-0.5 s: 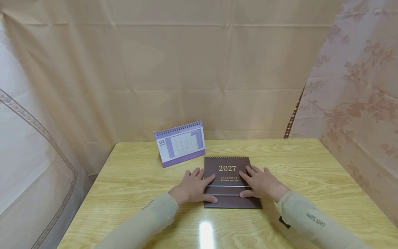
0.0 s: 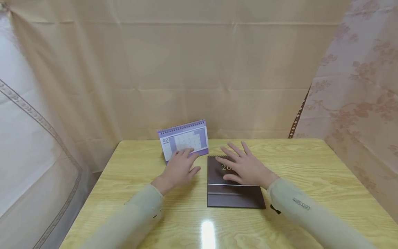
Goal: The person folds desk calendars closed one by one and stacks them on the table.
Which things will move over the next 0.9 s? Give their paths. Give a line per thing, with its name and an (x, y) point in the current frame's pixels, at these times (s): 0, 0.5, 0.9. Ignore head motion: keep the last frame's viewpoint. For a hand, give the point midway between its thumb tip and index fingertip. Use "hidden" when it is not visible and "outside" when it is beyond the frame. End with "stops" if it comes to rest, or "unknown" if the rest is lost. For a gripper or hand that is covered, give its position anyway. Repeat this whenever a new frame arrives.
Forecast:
left hand: (201, 160) (170, 133) (162, 131)
right hand: (220, 168) (204, 131) (205, 121)

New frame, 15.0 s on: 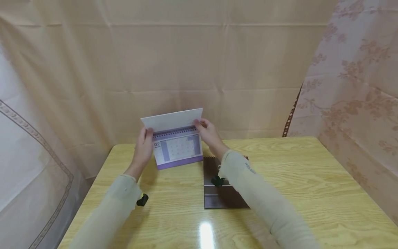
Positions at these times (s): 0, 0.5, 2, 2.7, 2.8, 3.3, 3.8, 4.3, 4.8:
left hand: (152, 126) (147, 127) (149, 148) (154, 158) (156, 159) (158, 160) (156, 160) (156, 159) (154, 151)
right hand: (196, 120) (201, 118) (204, 134) (202, 145) (202, 146) (201, 146) (200, 146) (203, 147) (202, 141)

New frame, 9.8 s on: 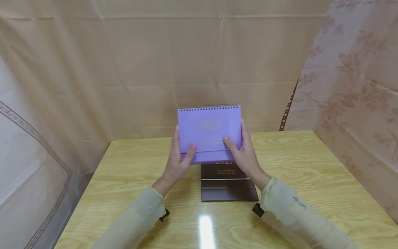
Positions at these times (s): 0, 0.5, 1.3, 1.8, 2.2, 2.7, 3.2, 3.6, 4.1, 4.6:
purple desk calendar: (210, 133) (215, 140) (221, 153) (224, 161) (225, 167) (227, 170) (228, 171) stops
left hand: (187, 136) (194, 138) (202, 147) (207, 152) (210, 160) (208, 165) (208, 166) (208, 167) (208, 169) (210, 171)
right hand: (235, 128) (238, 130) (243, 139) (243, 147) (241, 155) (242, 159) (242, 160) (241, 161) (240, 163) (239, 165)

